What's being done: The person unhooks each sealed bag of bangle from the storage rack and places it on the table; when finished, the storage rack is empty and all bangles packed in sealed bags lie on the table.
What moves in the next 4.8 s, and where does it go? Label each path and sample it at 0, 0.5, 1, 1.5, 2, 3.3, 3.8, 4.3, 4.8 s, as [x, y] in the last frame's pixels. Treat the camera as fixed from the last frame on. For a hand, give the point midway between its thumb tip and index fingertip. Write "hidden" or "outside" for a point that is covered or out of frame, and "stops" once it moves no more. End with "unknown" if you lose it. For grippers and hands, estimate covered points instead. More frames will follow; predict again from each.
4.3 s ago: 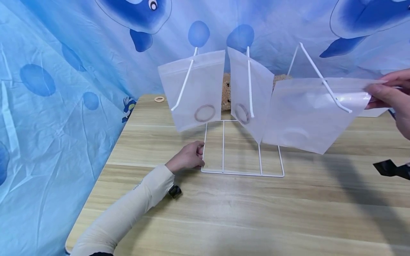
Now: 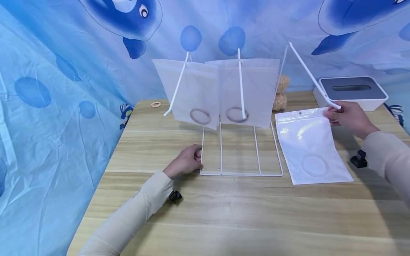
sealed bag with white bangle: [310, 146] [305, 148] [305, 155] stops
sealed bag with dark brown bangle: [244, 92] [244, 92] [244, 92] [244, 92] [244, 92] [245, 92] [246, 95] [246, 102] [245, 111]
right hand: [325, 112] [324, 118] [326, 119] [326, 108] [308, 91] [271, 68] [272, 69] [275, 75] [276, 81]

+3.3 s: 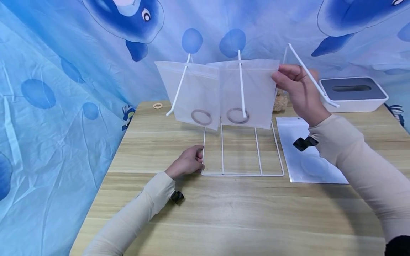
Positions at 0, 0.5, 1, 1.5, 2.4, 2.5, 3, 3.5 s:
sealed bag with dark brown bangle: [245, 93] [247, 95] [246, 102] [245, 111] [247, 126] [247, 128] [246, 138] [252, 149]
right hand: [270, 69] [272, 70] [275, 76] [276, 82] [278, 94] [277, 97] [281, 104] [287, 112]

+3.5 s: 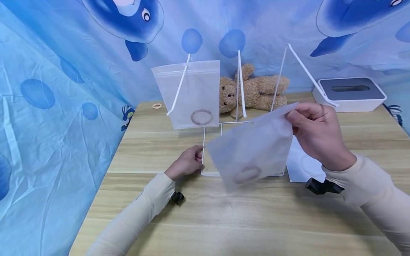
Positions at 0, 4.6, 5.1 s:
sealed bag with dark brown bangle: [252, 149] [369, 138] [369, 138]

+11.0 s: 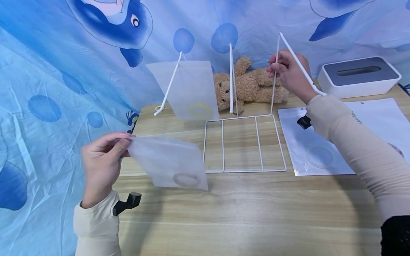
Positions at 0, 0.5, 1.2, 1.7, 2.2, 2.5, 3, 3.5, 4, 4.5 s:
sealed bag with reddish-brown bangle: [171, 162] [171, 168] [177, 161] [180, 155] [181, 153] stops
left hand: [124, 138] [137, 140] [155, 135] [160, 130] [162, 128] [162, 127] [159, 131] [161, 136] [160, 137] [155, 119]

